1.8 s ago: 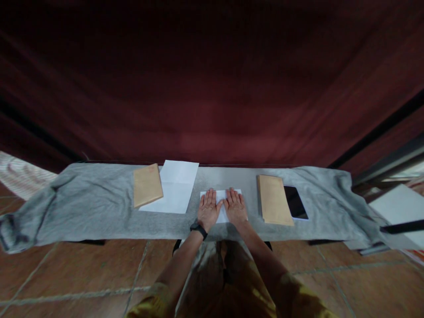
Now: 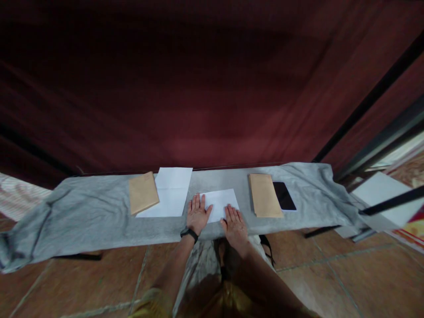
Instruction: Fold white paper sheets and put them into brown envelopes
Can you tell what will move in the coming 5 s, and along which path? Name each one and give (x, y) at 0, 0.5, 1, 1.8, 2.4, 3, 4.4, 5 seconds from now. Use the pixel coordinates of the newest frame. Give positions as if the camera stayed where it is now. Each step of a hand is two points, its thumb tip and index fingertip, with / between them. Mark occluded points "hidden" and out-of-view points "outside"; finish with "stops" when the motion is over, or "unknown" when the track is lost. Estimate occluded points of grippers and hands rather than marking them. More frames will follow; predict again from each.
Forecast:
left hand: (210, 207)/(202, 196) (227, 217)/(222, 204) (212, 219)/(203, 208) (216, 202)/(209, 192) (206, 198)/(206, 192) unknown
right hand: (222, 221)/(225, 208) (230, 221)/(231, 208) (228, 221)/(231, 208) (227, 221)/(231, 207) (228, 221)/(231, 208) (231, 227)/(229, 212) (229, 209)/(230, 210) (229, 211)/(230, 201)

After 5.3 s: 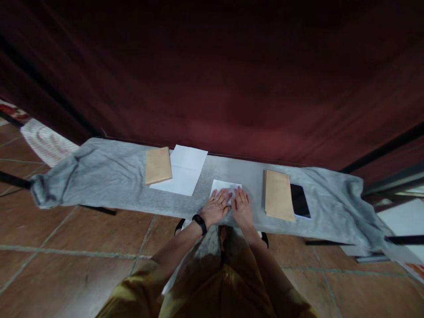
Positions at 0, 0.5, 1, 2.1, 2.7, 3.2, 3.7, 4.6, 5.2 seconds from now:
folded white paper sheet: (226, 193) (226, 191) (227, 192) (226, 192) (227, 192) (225, 191) (226, 189) (230, 199) (231, 200)
left hand: (229, 208)/(231, 196) (227, 198)/(226, 186) (222, 191)/(221, 180) (227, 199)/(226, 187) (227, 199)/(222, 185) (215, 188)/(204, 176) (216, 199)/(218, 199) (232, 201)/(235, 190) (236, 195)/(236, 184)
right hand: (234, 201)/(234, 191) (232, 201)/(235, 190) (233, 201)/(235, 190) (232, 197)/(234, 188) (233, 186)/(232, 181) (235, 185)/(231, 184) (242, 185)/(238, 182) (236, 209)/(234, 199) (224, 225)/(225, 210)

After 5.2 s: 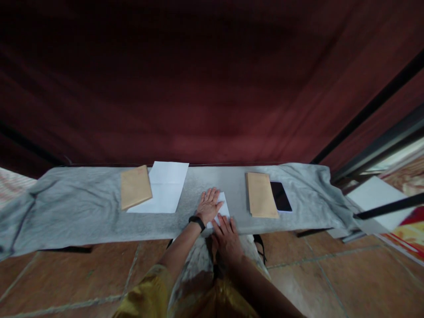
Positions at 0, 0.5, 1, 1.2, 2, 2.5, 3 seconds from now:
left hand: (221, 203)/(220, 192) (223, 200)/(224, 190) (213, 201)/(212, 190) (209, 203)/(209, 195) (205, 200)/(206, 201) (207, 203)/(205, 207) (204, 206)/(206, 199)
right hand: (212, 238)/(212, 222) (216, 241)/(210, 225) (219, 243)/(213, 227) (221, 242)/(216, 226) (231, 228)/(223, 218) (227, 214)/(226, 210) (225, 216)/(226, 201)

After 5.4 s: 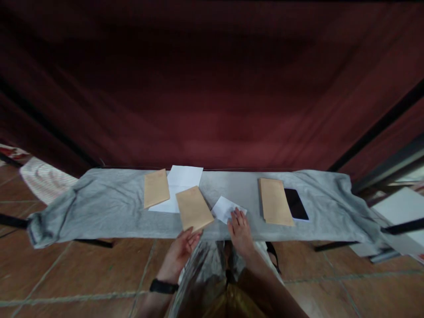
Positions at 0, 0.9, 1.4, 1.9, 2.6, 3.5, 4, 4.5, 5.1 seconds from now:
folded white paper sheet: (229, 211) (229, 207) (229, 207) (229, 207) (229, 207) (229, 207) (238, 216) (233, 211) (246, 214)
brown envelope: (194, 209) (207, 218) (216, 218) (217, 217) (215, 217) (222, 221) (209, 215) stops
left hand: (193, 230)/(190, 228) (222, 239)/(221, 240) (223, 237)/(225, 207) (225, 231)/(227, 205) (226, 231)/(232, 206) (216, 235)/(223, 209) (201, 229)/(202, 203) (202, 232)/(202, 203) (202, 232)/(203, 204)
right hand: (229, 224)/(229, 214) (226, 225)/(223, 220) (237, 222)/(231, 218) (245, 218)/(245, 217) (237, 218)/(234, 217) (238, 216)/(237, 216) (241, 215)/(242, 208) (247, 211)/(250, 211) (265, 207)/(264, 207)

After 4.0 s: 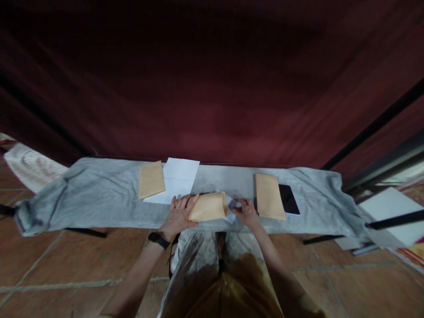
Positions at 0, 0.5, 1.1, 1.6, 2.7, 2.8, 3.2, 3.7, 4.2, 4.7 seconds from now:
folded white paper sheet: (232, 208) (228, 203) (240, 206) (240, 204) hidden hidden hidden hidden hidden hidden
brown envelope: (203, 208) (204, 207) (203, 208) (203, 207) (213, 207) (213, 206) (213, 206) (213, 205) (218, 196) (215, 194)
left hand: (195, 221)/(198, 196) (197, 224)/(198, 196) (196, 224)/(198, 197) (197, 223)/(196, 195) (205, 222)/(207, 195) (204, 222)/(207, 195) (204, 222)/(208, 195) (204, 220)/(209, 195) (221, 219)/(225, 204) (217, 216)/(222, 214)
right hand: (235, 209)/(237, 202) (242, 204)/(244, 205) (259, 201)/(258, 201) (249, 196)/(248, 196) (231, 203)/(229, 204) (231, 203)/(229, 205) (234, 204)/(231, 204) (234, 204)/(233, 199) (229, 209)/(229, 205) (235, 216)/(233, 209)

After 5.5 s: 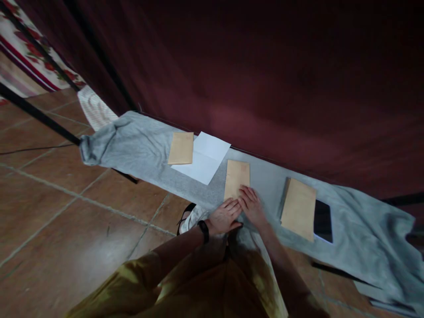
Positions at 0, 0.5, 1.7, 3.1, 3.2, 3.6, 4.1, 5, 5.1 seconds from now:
left hand: (242, 226)/(245, 209) (246, 226)/(250, 207) (243, 225)/(249, 206) (239, 218)/(243, 202) (239, 214)/(243, 200) (247, 191)/(246, 178) (246, 178)/(249, 168) (242, 216)/(243, 198) (241, 218)/(241, 198)
right hand: (242, 200)/(239, 191) (234, 174)/(234, 165) (233, 175)/(231, 164) (241, 218)/(242, 203) stops

